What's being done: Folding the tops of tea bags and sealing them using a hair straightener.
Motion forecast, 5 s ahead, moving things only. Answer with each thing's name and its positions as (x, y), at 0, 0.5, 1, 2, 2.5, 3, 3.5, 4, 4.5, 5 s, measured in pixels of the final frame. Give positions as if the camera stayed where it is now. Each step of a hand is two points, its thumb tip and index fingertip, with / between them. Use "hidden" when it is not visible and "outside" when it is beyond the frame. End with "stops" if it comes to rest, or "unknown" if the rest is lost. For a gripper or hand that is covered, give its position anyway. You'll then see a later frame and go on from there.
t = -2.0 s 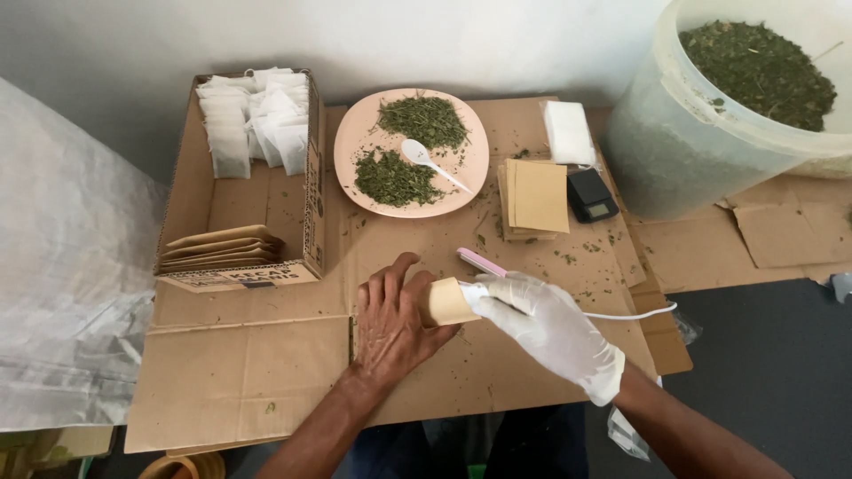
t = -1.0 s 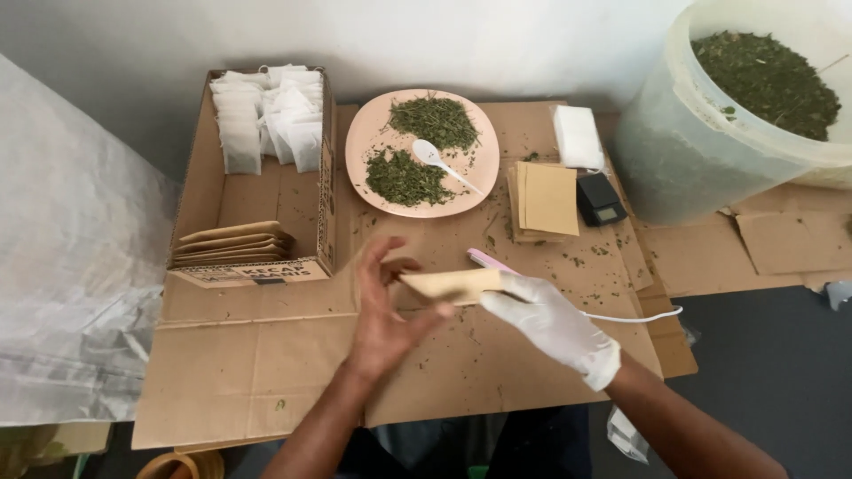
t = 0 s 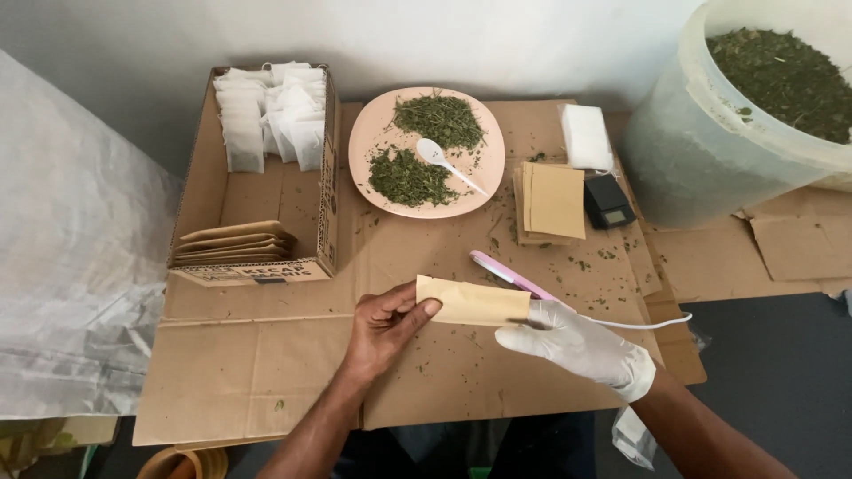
brown paper envelope: (473, 302) (476, 301) (478, 304) (465, 280) (468, 340) (466, 348) (445, 359) (438, 345) stops
left hand: (435, 307)/(437, 276) (440, 310)/(439, 272) (444, 320)/(448, 287) (444, 301)/(442, 280) (460, 299)/(467, 290) (449, 303)/(454, 298) (456, 315)/(459, 305) (441, 299)/(442, 307) (435, 299)/(439, 303) (436, 301)/(431, 309)
right hand: (488, 329)/(458, 311) (480, 316)/(452, 295) (495, 323)/(458, 299) (502, 278)/(496, 282) (470, 311)/(481, 303) (467, 307)/(469, 300) (461, 327)/(459, 323) (463, 308)/(466, 334) (452, 309)/(456, 305) (448, 310)/(459, 290)

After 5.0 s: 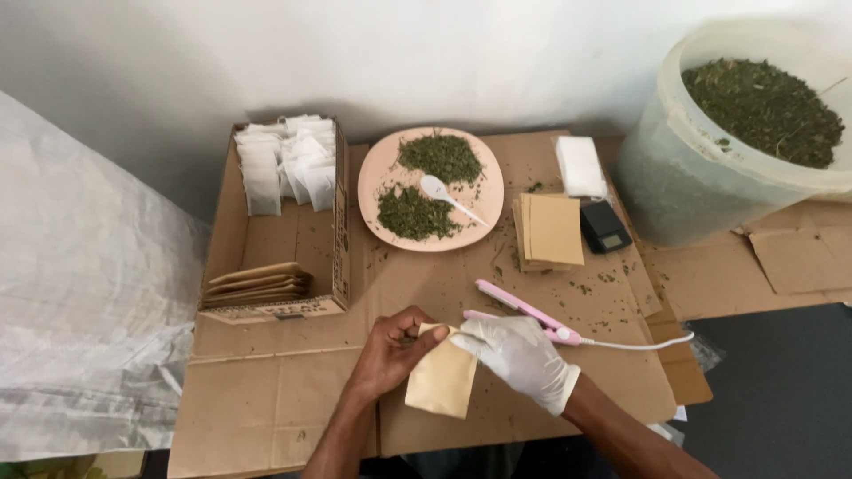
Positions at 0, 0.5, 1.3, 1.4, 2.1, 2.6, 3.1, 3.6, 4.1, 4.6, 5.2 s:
brown paper envelope: (443, 373) (459, 331) (449, 315) (450, 319) (464, 329) (462, 331) (455, 322) (439, 308) (441, 302) (448, 288) (450, 293)
pink hair straightener: (526, 315) (526, 315) (539, 295) (556, 288) (497, 308) (491, 309) (481, 303) (466, 286) (472, 280) (477, 267) (480, 271)
left hand: (444, 332)/(440, 340) (450, 339)/(454, 324) (437, 329)/(440, 321) (438, 329)/(440, 323) (452, 338)/(457, 330) (451, 339)/(457, 330) (423, 308)/(440, 294) (407, 297)/(421, 285) (426, 289)/(439, 283) (440, 272)/(446, 269) (443, 270)/(450, 277)
right hand: (457, 339)/(466, 318) (478, 307)/(476, 299) (534, 329)/(545, 290) (549, 318)/(558, 266) (496, 331)/(500, 293) (496, 328)/(498, 300) (487, 318)/(490, 293) (473, 298)/(476, 274) (471, 292)/(475, 268) (480, 280)/(485, 258) (483, 284)/(485, 262)

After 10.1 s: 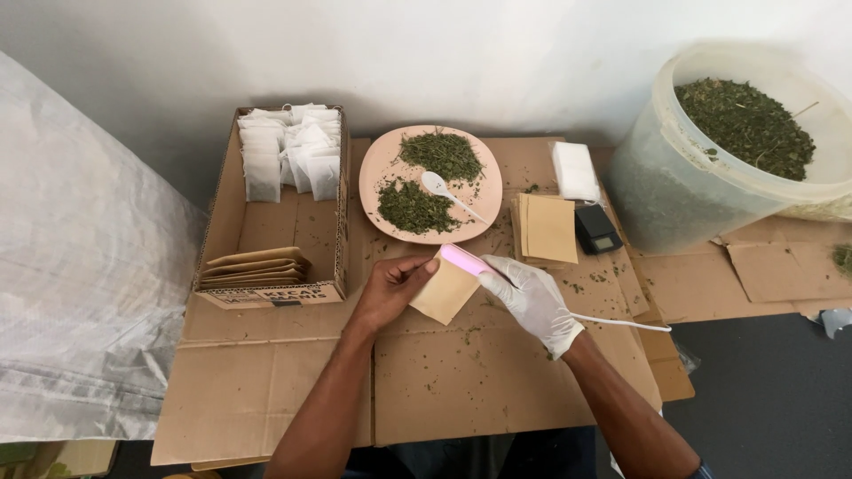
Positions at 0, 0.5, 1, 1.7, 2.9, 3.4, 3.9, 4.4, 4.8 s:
brown paper envelope: (445, 287) (447, 285) (443, 272) (441, 267) (449, 274) (456, 284) stops
pink hair straightener: (474, 265) (484, 267) (541, 291) (513, 300) (539, 275) (509, 269) (494, 268) stops
left hand: (437, 262)/(448, 257) (434, 265)/(446, 259) (421, 256)/(430, 253) (416, 246)/(425, 246) (420, 265)/(430, 255) (431, 271)/(442, 259) stops
right hand: (481, 274)/(484, 258) (485, 268)/(483, 250) (535, 312)/(542, 277) (510, 325)/(519, 281) (528, 304)/(540, 263) (499, 299)/(505, 259) (490, 293)/(495, 265) stops

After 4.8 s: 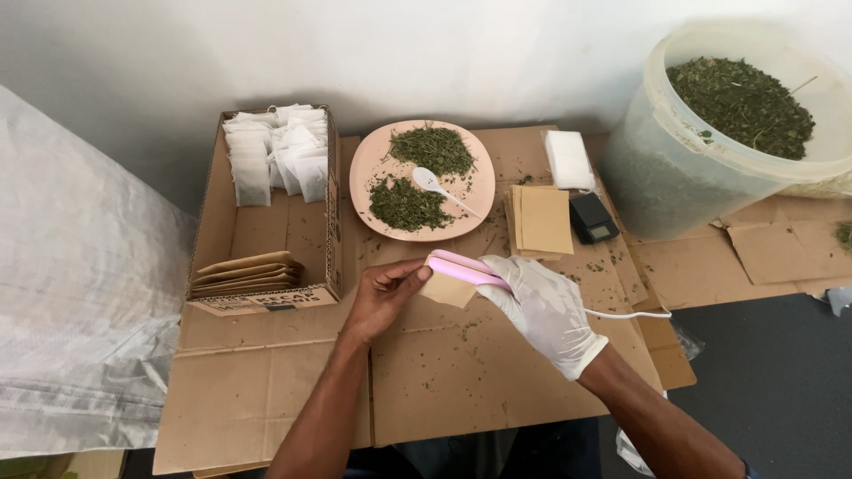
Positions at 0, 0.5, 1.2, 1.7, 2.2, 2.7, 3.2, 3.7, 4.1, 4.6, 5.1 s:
brown paper envelope: (450, 283) (449, 285) (431, 262) (431, 260) (426, 260) (450, 261) (434, 272) (263, 208) (259, 248) (265, 255) (257, 261)
pink hair straightener: (474, 270) (473, 272) (509, 308) (498, 307) stops
left hand: (426, 273)/(435, 259) (425, 272)/(436, 260) (401, 252)/(405, 241) (399, 255)/(404, 245) (400, 257)/(402, 242) (435, 264)/(449, 244) (397, 255)/(398, 257) (232, 213)/(254, 196) (222, 245)/(229, 254) (247, 248)/(259, 243) (296, 178)/(286, 190)
right hand: (484, 288)/(485, 263) (486, 288)/(486, 263) (512, 335)/(514, 298) (485, 290)/(487, 267) (458, 275)/(463, 267) (462, 251)/(467, 252) (422, 259)/(426, 252) (482, 324)/(462, 311) (472, 375)/(460, 366) (458, 363)/(445, 355) (462, 354)/(452, 350)

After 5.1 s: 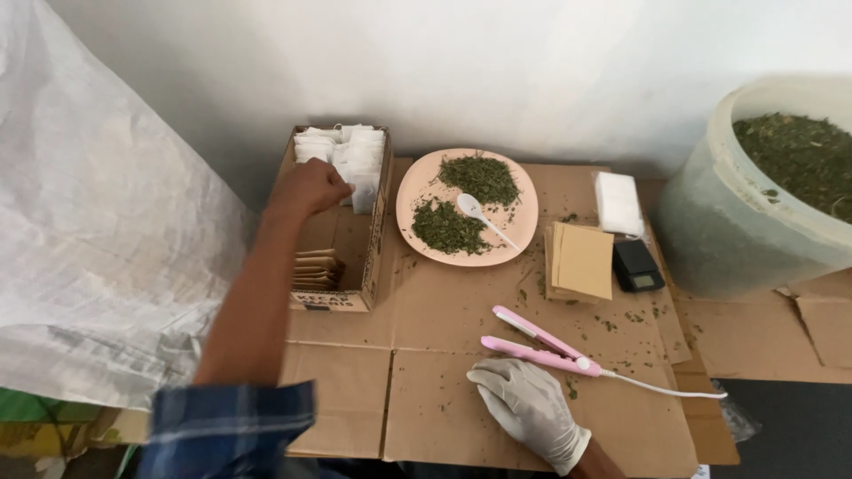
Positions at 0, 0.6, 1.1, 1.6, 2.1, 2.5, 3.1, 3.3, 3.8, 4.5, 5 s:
white tea bag: (363, 193) (361, 197) (351, 197) (357, 186) (504, 302) (507, 301) (524, 359) (525, 351) (529, 323) (498, 337) (478, 309)
left hand: (351, 190)/(341, 200) (358, 198)/(341, 192) (347, 199)/(332, 179) (359, 165)/(347, 166) (488, 308)/(478, 302) (507, 335)/(493, 317) (508, 346)/(514, 314) (506, 341)/(513, 324) (427, 302)/(428, 311) (500, 346)/(471, 285) (476, 321)/(456, 251)
right hand: (483, 380)/(474, 374) (488, 372)/(476, 367) (488, 374)/(478, 365) (499, 364)/(485, 358) (492, 318)/(491, 305) (518, 306)/(503, 302) (522, 344)/(520, 345) (526, 344)/(521, 331) (532, 298)/(528, 294) (515, 317)/(503, 269) (541, 378)/(555, 325)

